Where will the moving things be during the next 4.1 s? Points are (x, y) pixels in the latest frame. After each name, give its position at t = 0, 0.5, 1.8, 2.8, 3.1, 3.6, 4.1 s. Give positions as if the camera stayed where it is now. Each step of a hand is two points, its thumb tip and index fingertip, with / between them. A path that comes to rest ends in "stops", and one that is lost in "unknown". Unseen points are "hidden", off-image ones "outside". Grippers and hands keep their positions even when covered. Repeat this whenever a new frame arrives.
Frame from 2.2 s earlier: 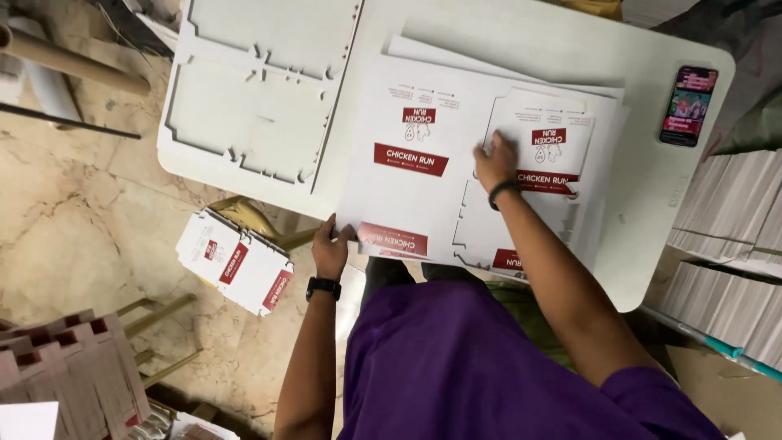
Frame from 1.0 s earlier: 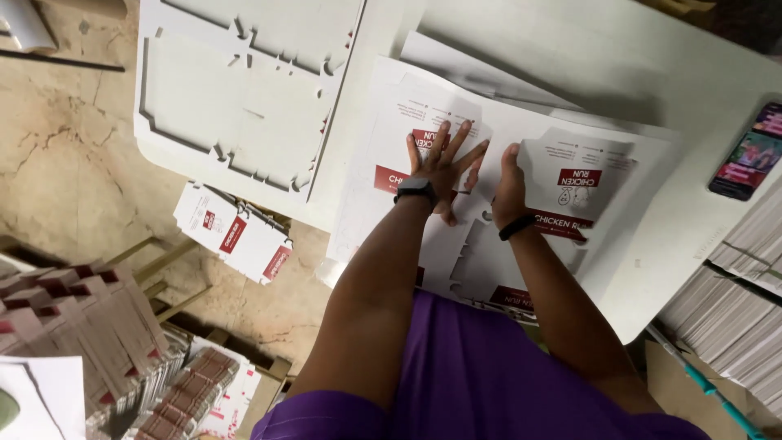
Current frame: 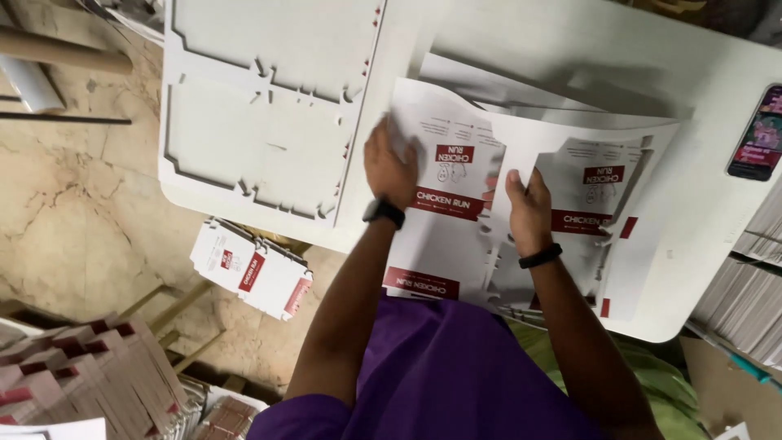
left hand: (420, 145)/(394, 117) (413, 126)/(393, 120) (390, 131)/(407, 148) (391, 193)/(382, 232) (375, 140)/(376, 143) (382, 243)/(361, 238) (383, 242)/(369, 232)
right hand: (513, 168)/(510, 164) (467, 156)/(475, 158) (398, 198)/(405, 215) (396, 192)/(408, 206) (396, 197)/(404, 210) (395, 233)/(400, 245) (375, 268)/(394, 279)

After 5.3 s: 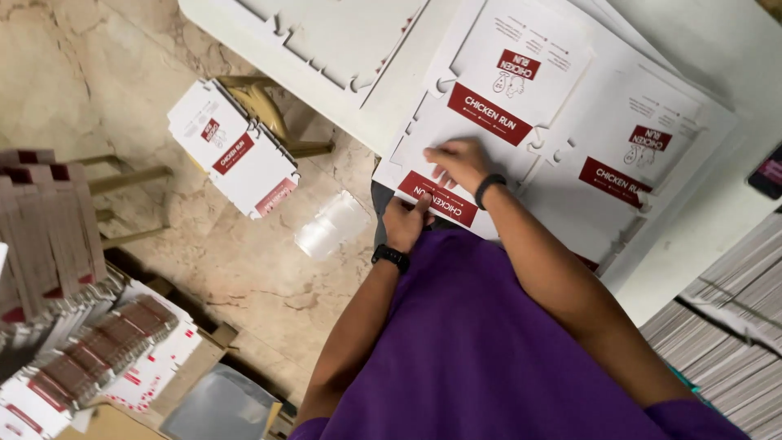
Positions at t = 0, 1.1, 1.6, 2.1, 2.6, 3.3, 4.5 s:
white die-cut Chicken Run cardboard sheets: (552, 149) (536, 143) (526, 147) (539, 142) (543, 141) (541, 135) (552, 139)
left hand: (426, 194)/(418, 201) (444, 193)/(414, 191) (454, 191)/(427, 188) (432, 182)/(412, 188) (436, 190)/(423, 194) (402, 175)/(382, 172) (396, 163)/(387, 174)
right hand: (425, 154)/(431, 162) (449, 169)/(450, 173) (449, 170)/(451, 172) (438, 201)/(455, 167) (441, 190)/(452, 164) (393, 167)/(414, 186) (399, 148)/(408, 173)

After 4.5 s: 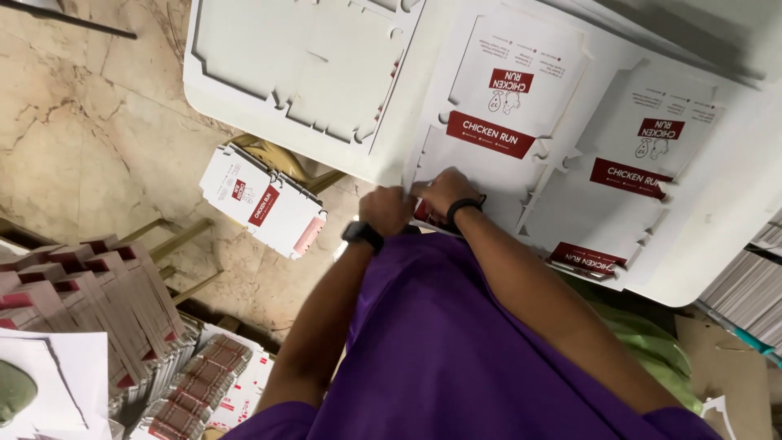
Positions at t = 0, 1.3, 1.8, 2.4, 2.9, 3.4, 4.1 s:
white die-cut Chicken Run cardboard sheets: (562, 153) (555, 152) (570, 156) (552, 162) (547, 153) (535, 152) (525, 155)
left hand: (414, 201)/(407, 211) (423, 206)/(400, 221) (453, 221)/(420, 233) (437, 209)/(401, 209) (444, 198)/(517, 201) (440, 216)/(517, 192) (441, 216)/(514, 190)
right hand: (414, 192)/(427, 212) (413, 208)/(429, 210) (470, 188)/(468, 205) (496, 238)/(471, 242) (468, 218)/(480, 224) (433, 215)/(433, 221) (434, 237)/(426, 234)

